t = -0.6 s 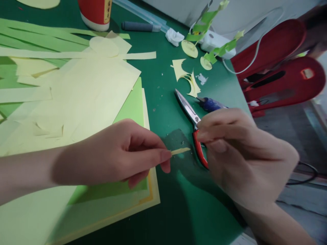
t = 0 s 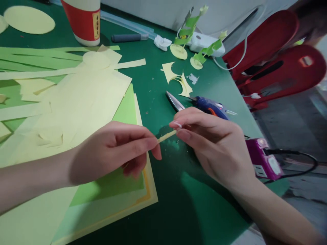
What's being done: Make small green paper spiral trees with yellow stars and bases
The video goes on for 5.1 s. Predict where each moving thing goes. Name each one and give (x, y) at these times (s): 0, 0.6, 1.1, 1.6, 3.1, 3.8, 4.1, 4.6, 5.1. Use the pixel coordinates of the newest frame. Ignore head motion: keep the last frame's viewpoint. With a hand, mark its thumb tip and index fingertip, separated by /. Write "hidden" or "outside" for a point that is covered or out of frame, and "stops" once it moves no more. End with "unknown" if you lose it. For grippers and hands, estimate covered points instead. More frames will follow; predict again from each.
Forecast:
thin rolled yellow paper stick: (165, 137) hidden (156, 133) (157, 134) (153, 136) (154, 136) (165, 129) (140, 139) hidden
left hand: (156, 142)/(159, 166) (166, 127)/(184, 140) (154, 122)/(161, 136) (154, 126)/(164, 136) (148, 129)/(159, 138) (150, 129)/(160, 139) (156, 135)/(158, 144) (171, 146)/(170, 135) (248, 148)/(251, 148)
right hand: (176, 131)/(172, 125) (213, 111)/(207, 117) (210, 118)/(207, 124) (214, 94)/(213, 124) (231, 103)/(212, 120) (214, 120)/(227, 122) (222, 120)/(227, 121) (240, 133)/(245, 128) unknown

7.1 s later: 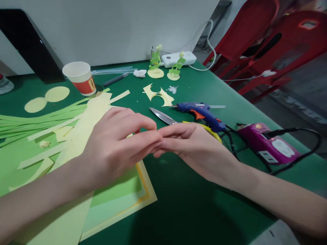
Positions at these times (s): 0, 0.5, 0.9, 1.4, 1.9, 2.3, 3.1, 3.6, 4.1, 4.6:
left hand: (158, 141)/(163, 144) (151, 137)/(149, 141) (151, 134)/(150, 131) (150, 134)/(155, 135) (146, 136)/(146, 145) (146, 141)/(138, 150) (135, 150)/(128, 155) (172, 136)/(182, 134) (169, 142)/(164, 130) (163, 141)/(175, 142)
right hand: (158, 143)/(153, 137) (158, 140)/(144, 128) (164, 145)/(144, 128) (164, 128)/(149, 121) (150, 145)/(141, 141) (150, 150)/(148, 161) (180, 79)/(181, 80) (177, 106)/(168, 113) unknown

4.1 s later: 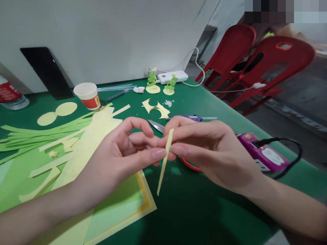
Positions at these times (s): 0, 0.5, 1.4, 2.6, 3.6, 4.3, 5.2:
thin rolled yellow paper stick: (166, 160) (172, 168) (159, 160) (160, 139) (160, 159) (155, 155) (154, 153)
left hand: (162, 151)/(156, 142) (156, 150)/(165, 150) (153, 148)/(155, 154) (152, 144)/(157, 145) (156, 158)/(162, 162) (148, 150)/(152, 159) (158, 156)/(159, 157)
right hand: (168, 151)/(165, 157) (161, 158)/(165, 162) (158, 157)/(156, 165) (153, 153)/(155, 146) (168, 156)/(165, 170) (162, 153)/(159, 166) (169, 151)/(166, 160)

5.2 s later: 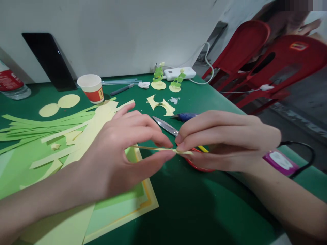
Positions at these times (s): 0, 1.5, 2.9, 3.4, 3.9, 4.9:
thin rolled yellow paper stick: (162, 150) (148, 151) (143, 176) stops
taller green paper spiral tree with yellow star: (159, 73) (159, 73) (159, 73) (159, 73) (155, 48) (176, 108)
round yellow paper tree base: (158, 86) (158, 86) (158, 86) (158, 86) (151, 62) (162, 158)
left hand: (168, 152)/(169, 154) (147, 122)/(145, 135) (158, 154)/(139, 155) (153, 151)/(141, 159) (153, 151)/(142, 160) (155, 147)/(156, 158)
right hand: (181, 148)/(178, 157) (152, 142)/(151, 143) (176, 107)/(177, 109) (163, 73)/(166, 72) (158, 58)/(160, 60) (198, 124)/(194, 125)

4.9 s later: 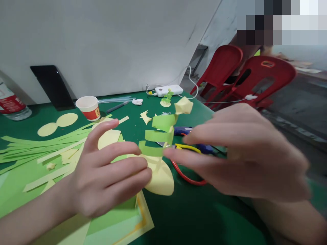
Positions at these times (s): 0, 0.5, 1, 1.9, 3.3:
taller green paper spiral tree with yellow star: (165, 127) (176, 136) (175, 140) (176, 143) (175, 127)
round yellow paper tree base: (156, 174) (157, 182) (156, 187) (159, 186) (158, 168)
left hand: (141, 168)/(144, 177) (145, 170)/(145, 180) (149, 168)/(152, 180) (138, 172)/(148, 179) (138, 153)/(145, 164)
right hand: (173, 147)/(170, 149) (171, 171)/(160, 172) (167, 162)/(156, 166) (173, 162)/(174, 180) (174, 159)/(175, 167)

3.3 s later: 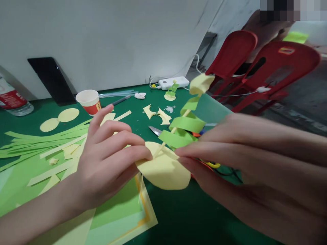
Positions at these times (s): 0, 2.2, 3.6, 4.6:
taller green paper spiral tree with yellow star: (185, 119) (181, 121) (205, 74) (179, 86)
round yellow paper tree base: (162, 166) (165, 196) hidden (51, 113)
left hand: (140, 149)/(147, 161) (126, 158)/(142, 170) unknown
right hand: (182, 157)/(183, 166) (147, 171)/(150, 158) (174, 119)/(170, 118) (163, 119)/(158, 120)

